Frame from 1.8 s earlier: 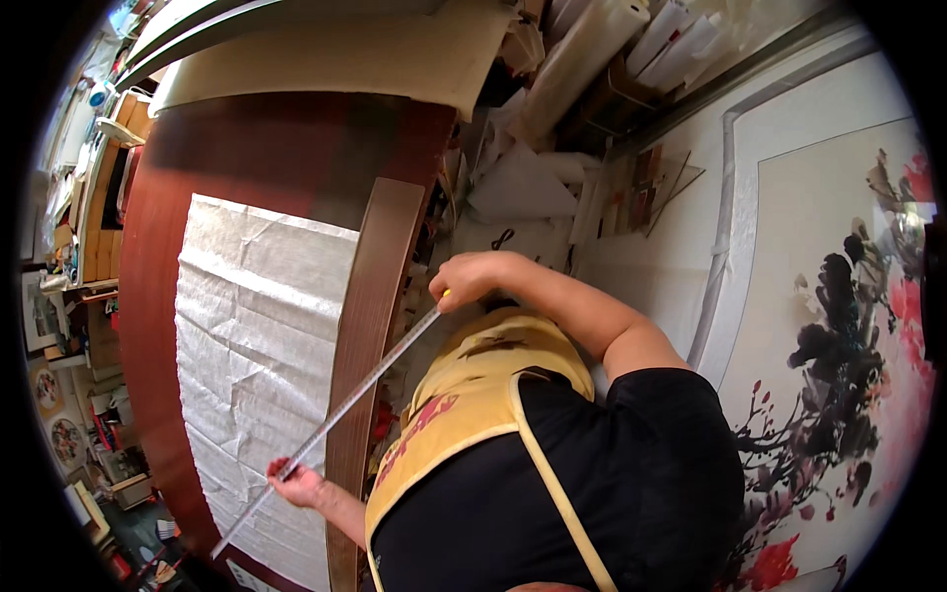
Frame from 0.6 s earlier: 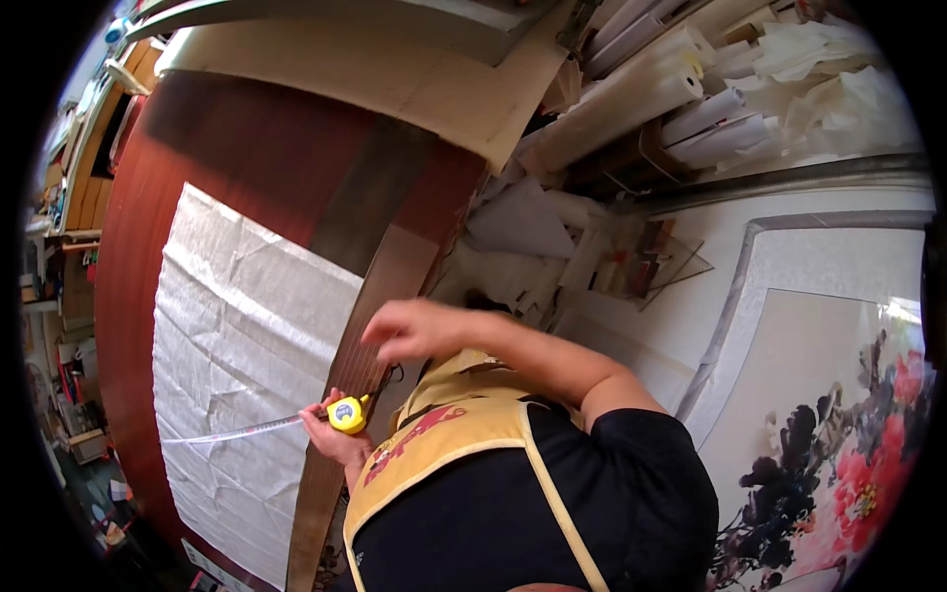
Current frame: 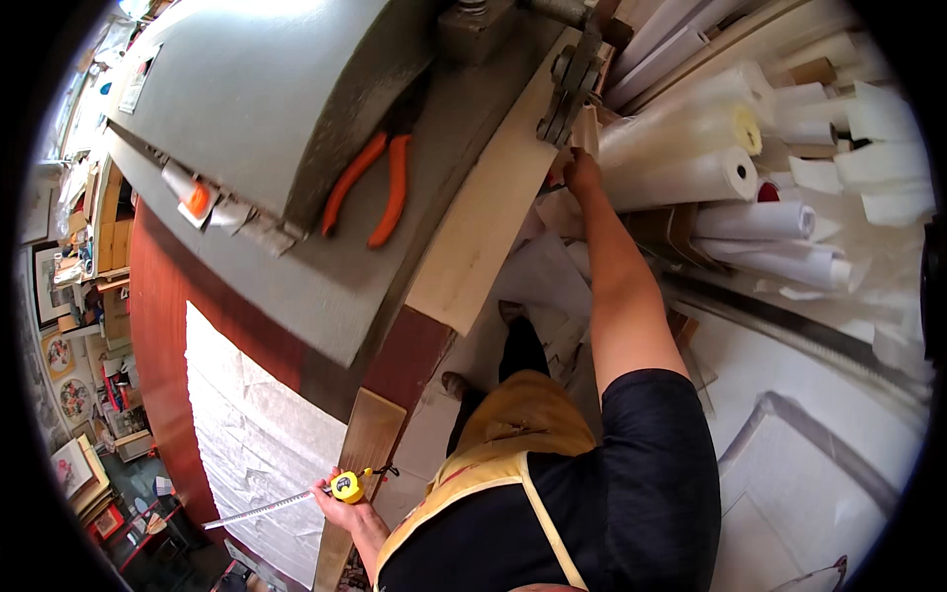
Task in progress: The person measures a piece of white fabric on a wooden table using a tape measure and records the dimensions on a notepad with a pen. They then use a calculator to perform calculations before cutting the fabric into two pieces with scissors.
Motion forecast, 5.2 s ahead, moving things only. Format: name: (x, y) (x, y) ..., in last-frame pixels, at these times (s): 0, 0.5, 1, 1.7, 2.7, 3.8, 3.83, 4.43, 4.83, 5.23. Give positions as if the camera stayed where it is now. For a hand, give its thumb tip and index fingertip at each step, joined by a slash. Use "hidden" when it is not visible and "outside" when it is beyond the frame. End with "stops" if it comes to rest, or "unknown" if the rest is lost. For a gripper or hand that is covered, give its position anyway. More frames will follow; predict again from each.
yellow tape measure: (346, 487) (356, 483) (358, 452) (360, 507) (322, 499) (310, 519) stops
small white notepad: (586, 130) (586, 141) (596, 244) (408, 296) (362, 273) stops
left hand: (307, 489)/(320, 481) (313, 483)/(327, 475) (316, 451)/(328, 446) (327, 512)/(336, 506) (315, 499)/(318, 489) (306, 549)/(306, 556) stops
right hand: (565, 163)/(571, 153) (577, 167)/(582, 164) (620, 282)/(616, 270) (458, 330)/(452, 311) (325, 514)/(298, 496) (320, 485)/(319, 479) (320, 487)/(320, 480) (326, 485)/(328, 478) stops

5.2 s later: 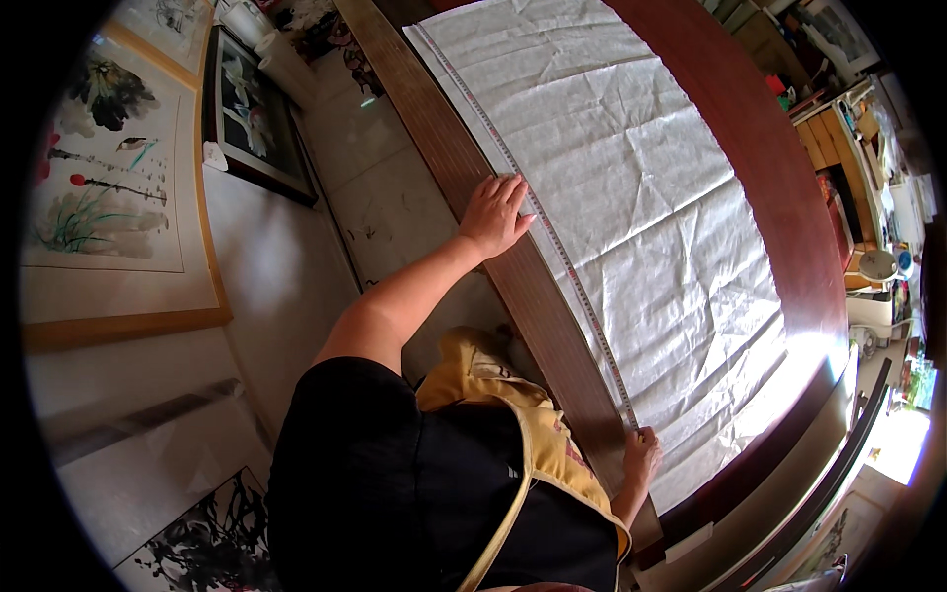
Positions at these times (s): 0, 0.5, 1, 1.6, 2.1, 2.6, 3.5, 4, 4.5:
yellow tape measure: (638, 435) (638, 434) (639, 437) (630, 435) (620, 482) (658, 483) (668, 497) (674, 519) (670, 516)
left hand: (530, 215)/(524, 183) (530, 215)/(524, 183) (527, 216)/(526, 189) (512, 199)/(512, 173) (475, 102)/(482, 109) (605, 347)/(607, 363) (590, 373)/(610, 350) (587, 364)/(608, 347) (586, 358)/(608, 342)
right hand: (637, 433)/(638, 435) (636, 433)/(637, 434) (631, 433)/(634, 440) (626, 431)/(629, 431) (604, 477)/(605, 472) (648, 479)/(651, 481) (660, 489)/(661, 492) (669, 507)/(669, 516) (670, 506)/(670, 513)

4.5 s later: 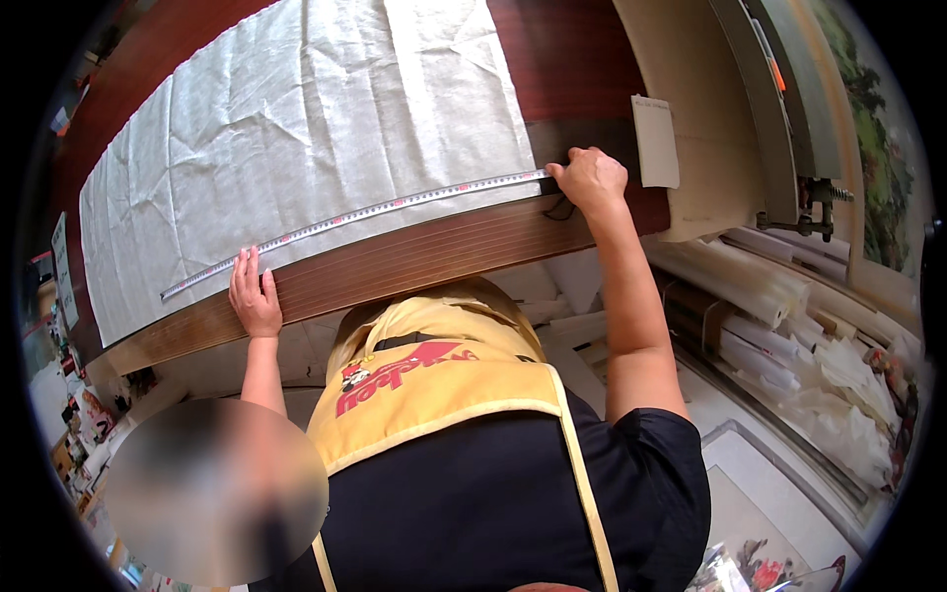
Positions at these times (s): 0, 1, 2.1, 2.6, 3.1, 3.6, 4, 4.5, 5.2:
yellow tape measure: (559, 175) (538, 173) (566, 172) (562, 173) (561, 174) (568, 172) (560, 172) (506, 255) (458, 325)
left hand: (265, 272)/(252, 248) (264, 272)/(246, 251) (264, 272)/(246, 251) (261, 275)/(245, 252) (260, 275)/(244, 253) (271, 273)/(251, 251) (274, 273)/(253, 251) (217, 242)/(188, 251) (411, 116)/(393, 71)
right hand: (550, 167)/(574, 166) (528, 175)/(545, 173) (554, 171)/(575, 169) (551, 172)/(573, 168) (551, 171)/(573, 169) (561, 170)/(583, 168) (557, 172)/(581, 164) (502, 257)/(508, 258) (461, 315)/(462, 323)

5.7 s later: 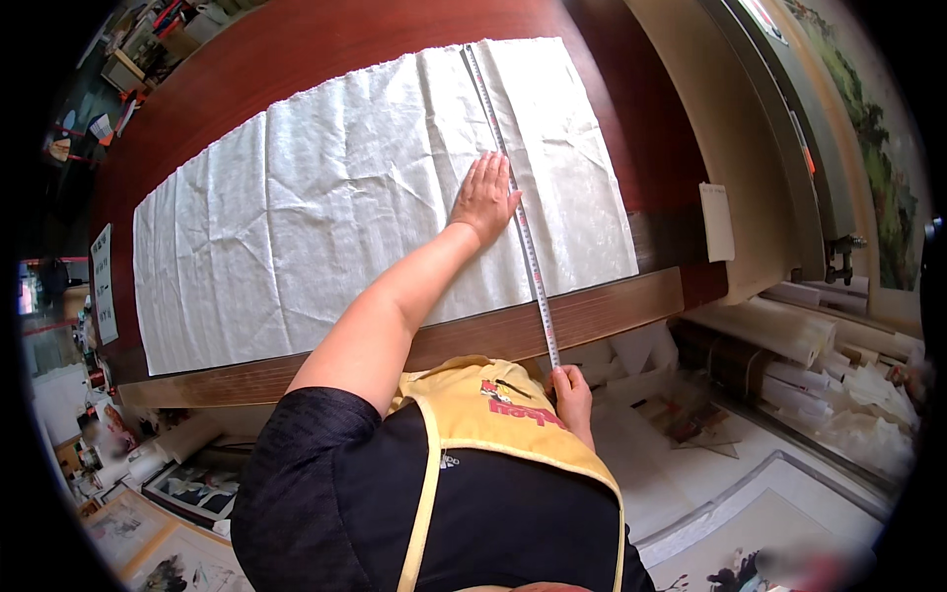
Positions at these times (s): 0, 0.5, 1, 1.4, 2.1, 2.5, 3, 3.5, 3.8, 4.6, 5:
right hand: (556, 369)/(553, 378) (555, 368)/(552, 375) (556, 368)/(551, 376) (554, 368)/(550, 375) (555, 367)/(551, 376) (554, 366)/(551, 373) (554, 366)/(551, 373) (554, 365)/(551, 373) (554, 368)/(551, 375) (561, 374)/(558, 373) (556, 365)/(555, 351)

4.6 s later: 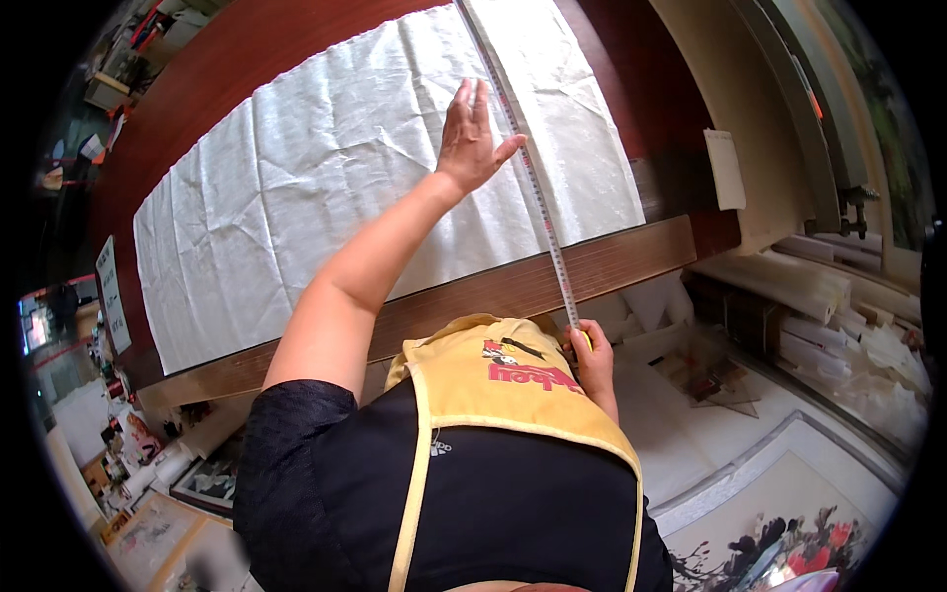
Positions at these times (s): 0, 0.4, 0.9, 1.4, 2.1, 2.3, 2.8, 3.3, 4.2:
yellow tape measure: (582, 339) (579, 324) (631, 207) (537, 247) (678, 196) (655, 193) (646, 188) (645, 189) (670, 192)
left hand: (527, 142)/(477, 83) (437, 215)/(458, 219) (427, 259)/(437, 252) (512, 268)/(510, 244) (255, 322)/(268, 318) (276, 308)/(271, 316) (304, 312)/(287, 308) stops
right hand: (573, 331)/(570, 330) (567, 321)/(565, 306) (627, 183)/(619, 187) (535, 258)/(520, 247) (678, 185)/(691, 184) (657, 188)/(670, 185) (638, 189)/(650, 186) (637, 191)/(648, 185) (658, 192)/(668, 192)

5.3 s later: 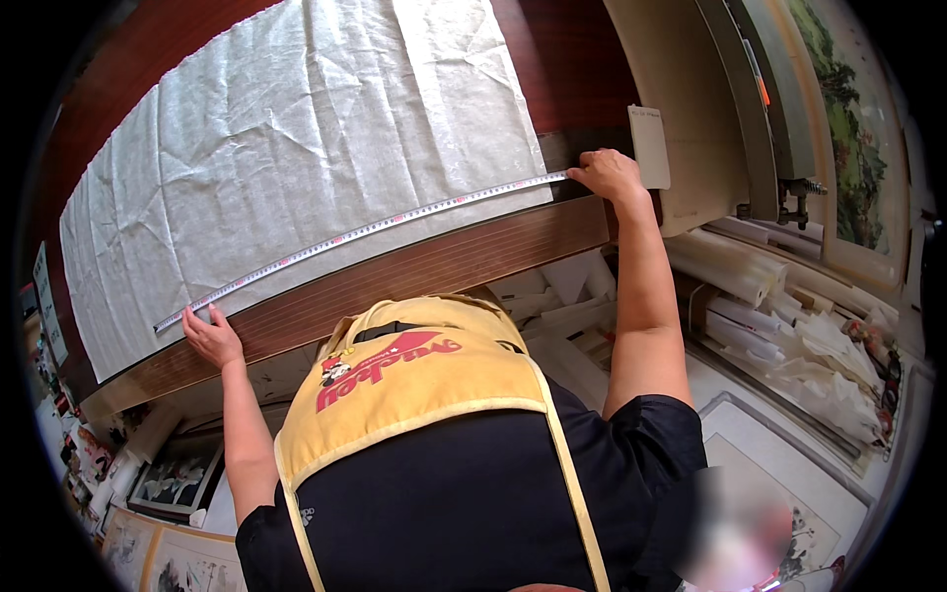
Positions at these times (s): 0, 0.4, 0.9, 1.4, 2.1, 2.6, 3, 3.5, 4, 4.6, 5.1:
yellow tape measure: (582, 172) (587, 169) (594, 170) (465, 208) (329, 250) (330, 252) (326, 254) (379, 255) (570, 211) (698, 184) (698, 184)
left hand: (209, 306)/(185, 306) (208, 307)/(184, 306) (218, 305)/(193, 306) (214, 298)/(201, 299) (163, 323)/(156, 328) (172, 315)/(163, 323) (175, 320)/(164, 322) (176, 324)/(161, 323) (339, 290)/(323, 269) (403, 277)/(387, 240) (409, 284)/(390, 243)
right hand: (570, 173)/(585, 170) (577, 169)/(593, 168) (584, 171)/(598, 162) (479, 210)/(456, 174) (346, 261)/(317, 241) (348, 260)/(318, 240) (345, 262)/(314, 242) (378, 258)/(382, 243) (559, 202)/(581, 178) (680, 235)/(680, 237) (642, 208)/(637, 207)

